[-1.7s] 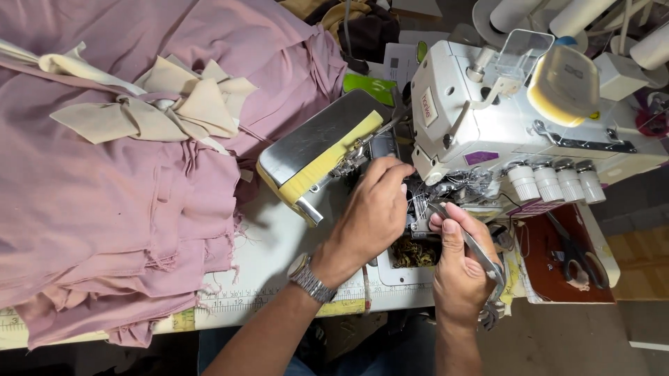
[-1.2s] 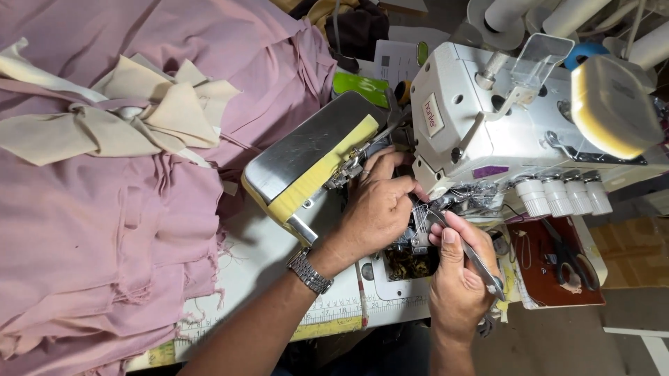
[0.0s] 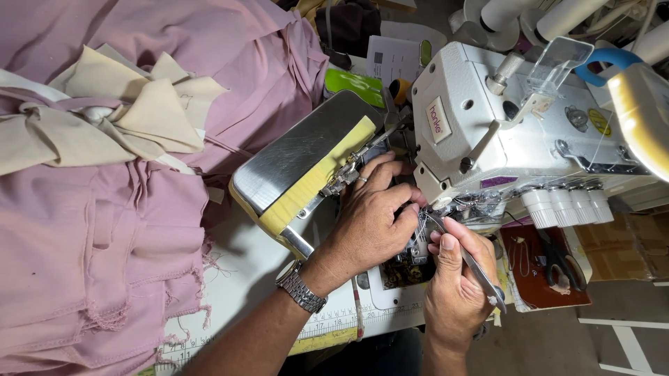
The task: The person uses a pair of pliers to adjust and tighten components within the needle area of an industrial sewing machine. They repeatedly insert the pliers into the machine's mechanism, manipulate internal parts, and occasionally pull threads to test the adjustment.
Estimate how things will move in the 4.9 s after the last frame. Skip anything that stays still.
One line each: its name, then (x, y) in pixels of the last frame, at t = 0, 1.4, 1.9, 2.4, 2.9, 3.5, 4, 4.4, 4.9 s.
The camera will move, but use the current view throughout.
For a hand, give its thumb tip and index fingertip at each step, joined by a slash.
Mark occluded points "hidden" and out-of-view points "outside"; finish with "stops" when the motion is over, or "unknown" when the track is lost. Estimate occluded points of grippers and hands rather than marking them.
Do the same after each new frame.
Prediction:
right hand: (452, 236)/(448, 222) (449, 236)/(447, 222) (448, 241)/(446, 227) (453, 242)/(451, 226) (451, 237)/(448, 223) (450, 241)/(446, 228) (448, 244)/(445, 229) (447, 244)/(447, 231) (442, 247)/(445, 233)

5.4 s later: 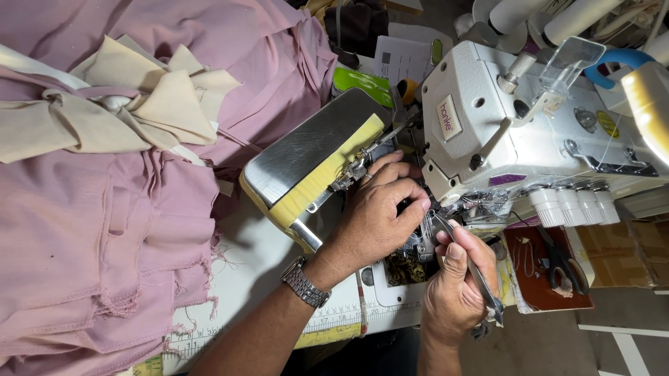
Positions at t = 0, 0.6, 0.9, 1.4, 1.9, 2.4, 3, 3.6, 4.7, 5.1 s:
right hand: (458, 244)/(457, 230) (459, 237)/(456, 222) (459, 235)/(456, 221) (458, 236)/(454, 223) (463, 236)/(459, 223) (461, 232)/(457, 219) (461, 231)/(456, 218) (460, 231)/(456, 218) (456, 238)/(457, 224) (452, 234)/(450, 222)

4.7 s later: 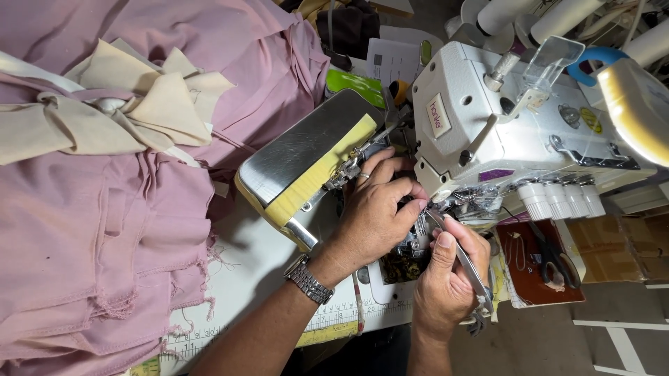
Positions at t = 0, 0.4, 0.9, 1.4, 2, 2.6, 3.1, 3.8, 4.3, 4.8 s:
metal tweezers: (465, 261) (464, 255) (462, 258) (489, 301) (518, 330) (566, 364) outside outside (498, 375) (506, 305)
thin white thread: hidden hidden (420, 208) (425, 220) (465, 242) (500, 286) (481, 283) (482, 288) (450, 284) hidden
left hand: (423, 202)/(419, 200) (409, 197)/(410, 195) (399, 195)/(402, 198) (396, 233)/(397, 230) (450, 265)/(471, 257) (496, 344)/(502, 336) (455, 309)/(462, 307) (469, 321)/(476, 319) (445, 293)/(445, 265) (404, 219)/(423, 218)
right hand: (449, 234)/(450, 221) (445, 230)/(443, 218) (444, 232)/(440, 221) (472, 276)/(474, 261) (483, 298)/(480, 280) (544, 346)/(541, 322) outside/(526, 369) (497, 367)/(495, 355) (467, 346)/(466, 339) (472, 280)/(470, 260)

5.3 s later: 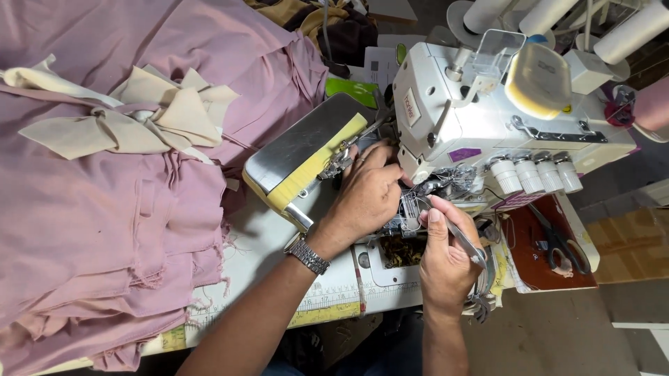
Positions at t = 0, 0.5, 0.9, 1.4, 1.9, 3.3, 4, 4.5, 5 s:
left hand: (390, 184)/(410, 186) (389, 184)/(407, 185) (388, 184)/(406, 185) (393, 184)/(405, 182) (394, 186)/(408, 183) (391, 185)/(407, 184) (406, 186)/(406, 183) (401, 188)/(407, 185) (395, 187)/(408, 184)

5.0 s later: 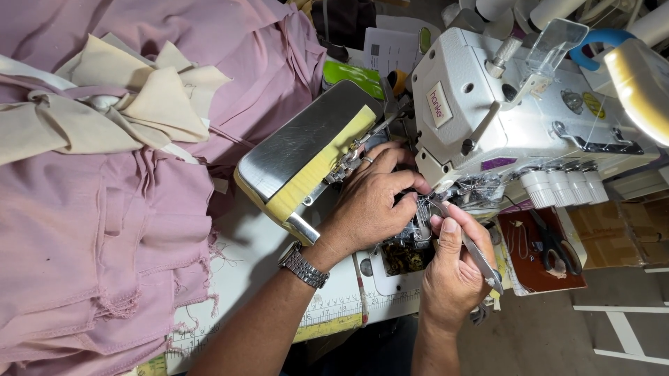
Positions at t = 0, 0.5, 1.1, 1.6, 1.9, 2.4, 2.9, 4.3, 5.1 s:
left hand: (409, 194)/(423, 191) (411, 193)/(417, 191) (425, 204)/(419, 202) (416, 192)/(414, 193) (410, 191)/(415, 188) stops

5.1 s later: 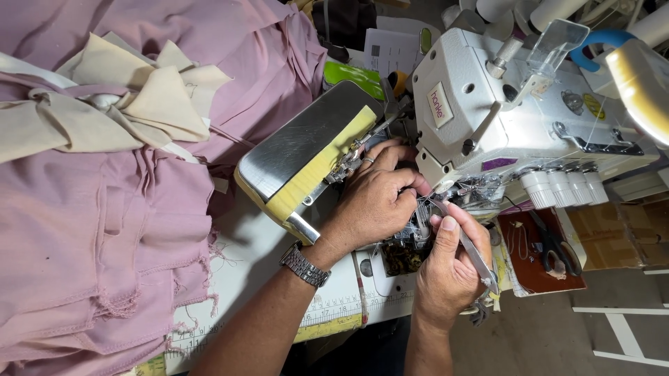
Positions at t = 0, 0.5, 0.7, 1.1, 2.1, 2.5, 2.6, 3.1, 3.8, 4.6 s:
metal tweezers: (470, 248) (471, 250) (469, 250) (466, 252) (470, 254) (469, 253) (468, 253) (469, 253) (469, 250) (487, 264)
left hand: (410, 189)/(423, 194) (421, 191)/(416, 197) (424, 194)/(417, 197) (421, 193)/(414, 200) (405, 188)/(422, 191) (405, 188)/(422, 192) (406, 188)/(422, 192) (409, 190)/(422, 195) (408, 189)/(423, 192) (420, 213)/(426, 208)
right hand: (453, 219)/(454, 208) (452, 226)/(454, 215) (449, 227)/(450, 216) (448, 230)/(447, 218) (454, 224)/(453, 210) (453, 224)/(454, 210) (453, 222)/(454, 209) (453, 222)/(451, 208) (452, 222)/(450, 208) (470, 242)/(472, 229)

